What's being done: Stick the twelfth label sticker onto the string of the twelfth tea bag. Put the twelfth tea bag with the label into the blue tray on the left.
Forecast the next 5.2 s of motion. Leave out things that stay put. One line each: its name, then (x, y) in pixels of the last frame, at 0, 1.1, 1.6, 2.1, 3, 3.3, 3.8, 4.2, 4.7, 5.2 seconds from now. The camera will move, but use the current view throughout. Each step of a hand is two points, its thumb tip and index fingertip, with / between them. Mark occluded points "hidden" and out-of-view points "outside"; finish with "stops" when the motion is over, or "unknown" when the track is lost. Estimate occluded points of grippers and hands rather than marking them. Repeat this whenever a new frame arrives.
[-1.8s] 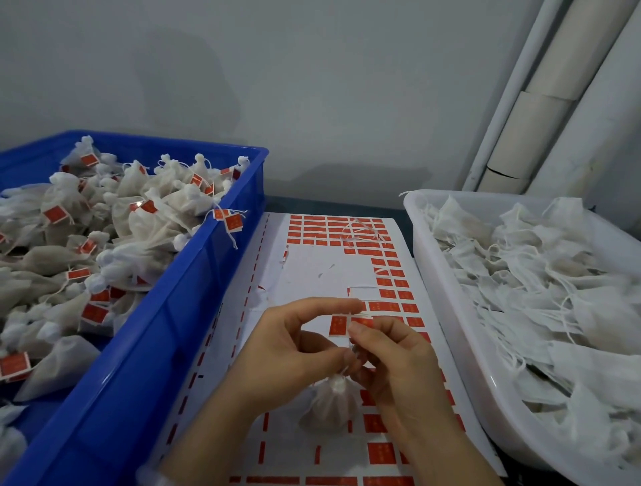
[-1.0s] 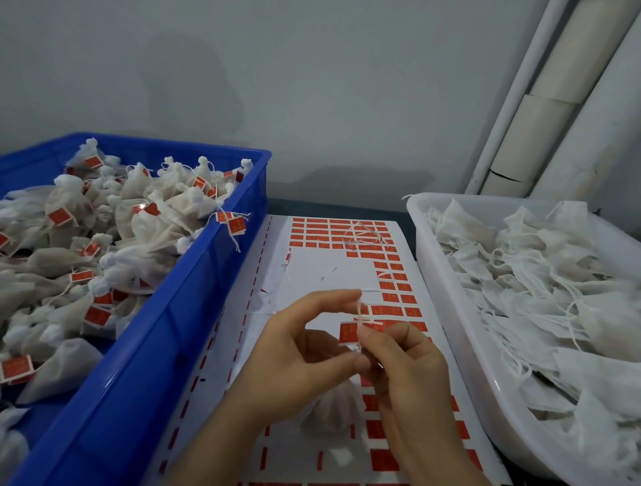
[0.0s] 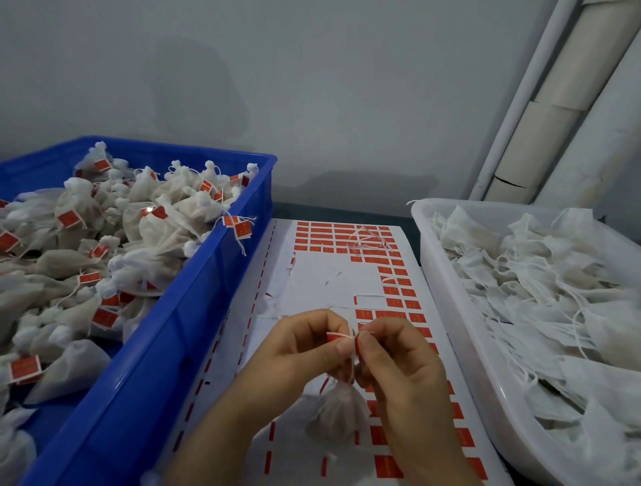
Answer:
white drawstring tea bag: (340, 411) (338, 417) (336, 411) (338, 408) (342, 405) (342, 402) (325, 400) (327, 367) (166, 245) (164, 259)
red label sticker: (346, 337) (358, 333) (352, 333) (353, 339) (349, 335) (349, 334) (319, 319) (331, 299) hidden hidden
left hand: (356, 337)/(360, 349) (364, 355)/(373, 314) (354, 345)/(359, 329) (350, 339)/(356, 321) (345, 337)/(342, 332) (345, 334)/(351, 334) (313, 310)/(327, 303) (295, 282)/(307, 271) unknown
right hand: (364, 343)/(353, 337) (352, 353)/(343, 308) (372, 345)/(352, 321) (368, 336)/(353, 333) (351, 345)/(349, 337) (352, 344)/(350, 335) (305, 368)/(317, 361) (317, 329)/(324, 317) (195, 226)/(203, 228) (291, 215)/(298, 211)

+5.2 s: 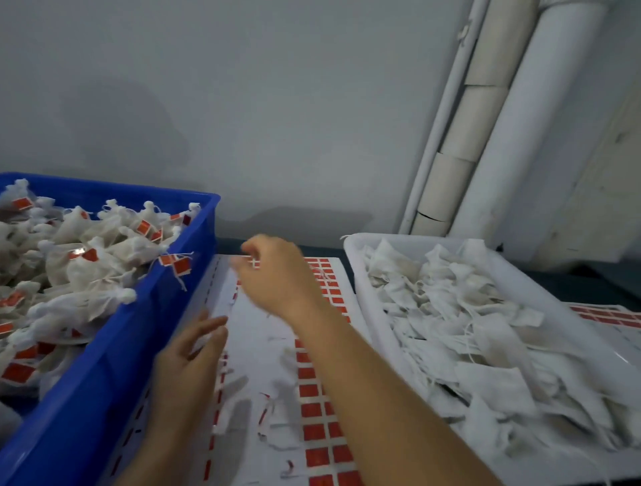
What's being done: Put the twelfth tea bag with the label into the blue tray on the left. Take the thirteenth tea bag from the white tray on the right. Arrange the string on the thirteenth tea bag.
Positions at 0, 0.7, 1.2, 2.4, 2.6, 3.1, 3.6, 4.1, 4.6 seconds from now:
white drawstring tea bag: hidden hidden (437, 341) (401, 280) (316, 300) (258, 392) (254, 400) stops
left hand: (225, 322)/(230, 311) (230, 327)/(247, 319) (236, 332)/(253, 325) (247, 331)/(259, 326) (238, 309)/(257, 317) (271, 346)/(277, 336) (283, 355)/(279, 351) (269, 347)/(270, 349) (270, 351)/(272, 349)
right hand: (228, 255)/(236, 250) (396, 341)/(394, 334) (404, 301)/(400, 295) (391, 247)/(398, 225) (315, 254)/(325, 226) (279, 340)/(281, 324) (285, 342)/(291, 332) (283, 346)/(293, 323) (284, 342)/(297, 315)

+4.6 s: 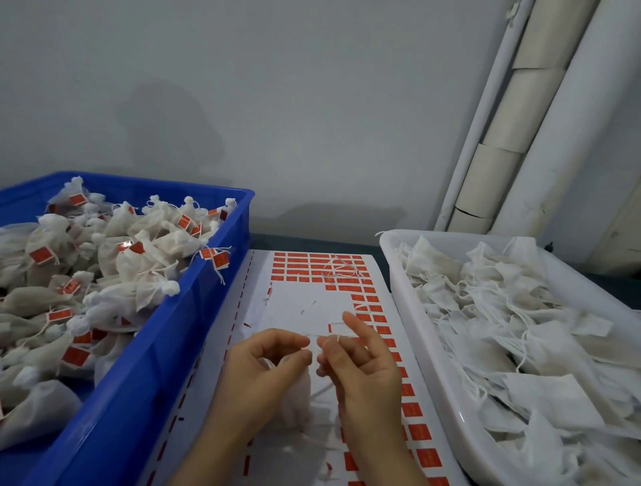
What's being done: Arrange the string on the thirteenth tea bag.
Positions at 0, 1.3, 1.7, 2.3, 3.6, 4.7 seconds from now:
white drawstring tea bag: (292, 396) (294, 401) (297, 395) (307, 383) (308, 387) (290, 399)
left hand: (307, 348)/(310, 347) (296, 358)/(303, 365) (306, 357)/(309, 361) (302, 391)/(296, 382) (315, 349)/(328, 341) (317, 353)/(340, 333)
right hand: (323, 340)/(335, 313) (346, 328)/(334, 331) (362, 325)/(346, 325) (310, 350)/(297, 351) (322, 348)/(313, 344) (312, 350)/(294, 350)

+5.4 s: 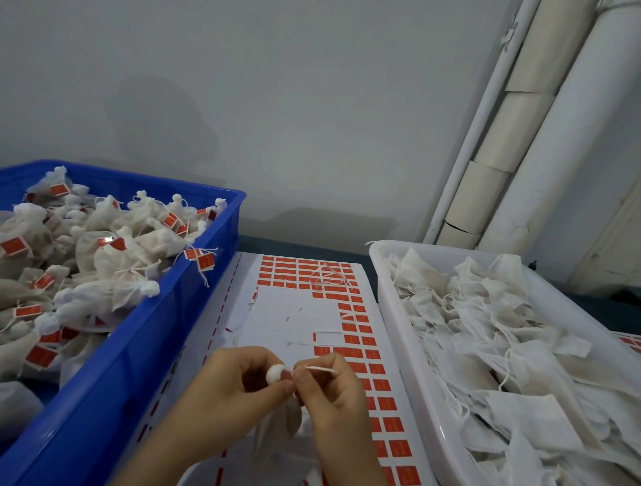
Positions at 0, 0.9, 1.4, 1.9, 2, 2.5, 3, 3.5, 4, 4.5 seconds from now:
white drawstring tea bag: (277, 423) (266, 423) (280, 416) (278, 436) (280, 430) (295, 416) (281, 399) (299, 403) (291, 413) (280, 410)
left hand: (298, 379)/(297, 382) (288, 356)/(282, 377) (284, 338)/(283, 356) (325, 387)/(319, 409) (308, 365)/(296, 399) (287, 365)/(286, 393) (310, 354)/(314, 361) (307, 366)/(324, 340) (307, 362)/(329, 339) (311, 366)/(325, 371)
right hand: (290, 362)/(294, 362) (256, 391)/(268, 370) (288, 361)/(291, 364) (322, 356)/(317, 349) (316, 362)/(313, 352) (304, 355)/(305, 365) (296, 368)/(290, 356) (308, 360)/(292, 352) (305, 369)/(291, 354) (310, 367)/(299, 365)

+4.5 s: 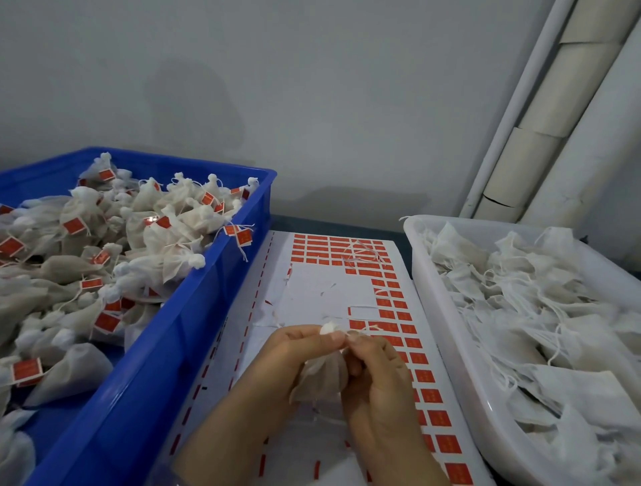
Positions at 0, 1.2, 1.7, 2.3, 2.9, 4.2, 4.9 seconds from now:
white drawstring tea bag: (322, 375) (329, 390) (336, 373) (336, 381) (322, 387) (350, 378) (339, 376)
left hand: (351, 335)/(364, 341) (343, 349)/(344, 347) (341, 337)/(345, 339) (327, 330)/(348, 348) (321, 336)/(328, 351) (348, 361)/(352, 360) (313, 377)/(314, 374)
right hand: (350, 336)/(340, 334) (340, 333)/(331, 335) (339, 334)/(348, 331) (324, 339)/(323, 331) (331, 348)/(329, 340) (347, 324)/(351, 317) (305, 388)/(321, 317)

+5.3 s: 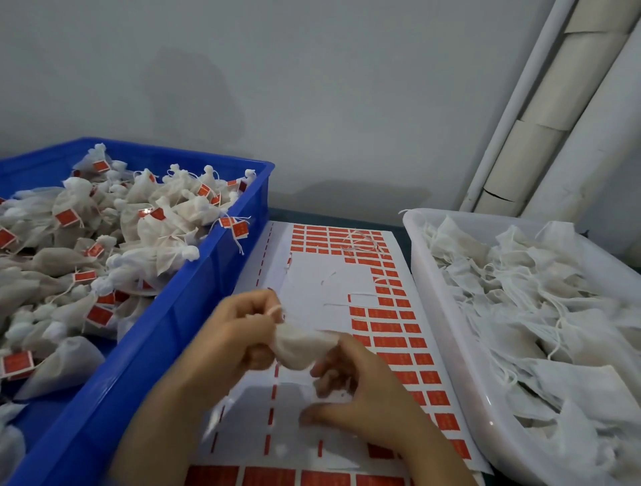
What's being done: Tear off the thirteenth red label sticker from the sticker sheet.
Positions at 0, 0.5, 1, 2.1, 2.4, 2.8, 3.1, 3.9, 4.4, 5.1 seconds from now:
white drawstring tea bag: (299, 346) (339, 360) (347, 361) (293, 334) (269, 369) (279, 401) (278, 403) (274, 406) stops
left hand: (289, 347)/(282, 343) (320, 357)/(325, 349) (314, 372)/(314, 375) (285, 302)/(291, 294) (277, 329)/(292, 318) (302, 337)/(316, 333) (301, 339)/(316, 339) (290, 339)/(304, 349) (279, 338)/(288, 348) (296, 324)/(305, 325)
right hand: (293, 417)/(305, 338) (297, 379)/(315, 312) (309, 373)/(326, 318) (334, 408)/(342, 377) (321, 396)/(328, 330) (363, 331)/(358, 325) (382, 321)/(373, 316) (413, 368)/(404, 384) (434, 382)/(422, 372) (387, 385)/(416, 360)

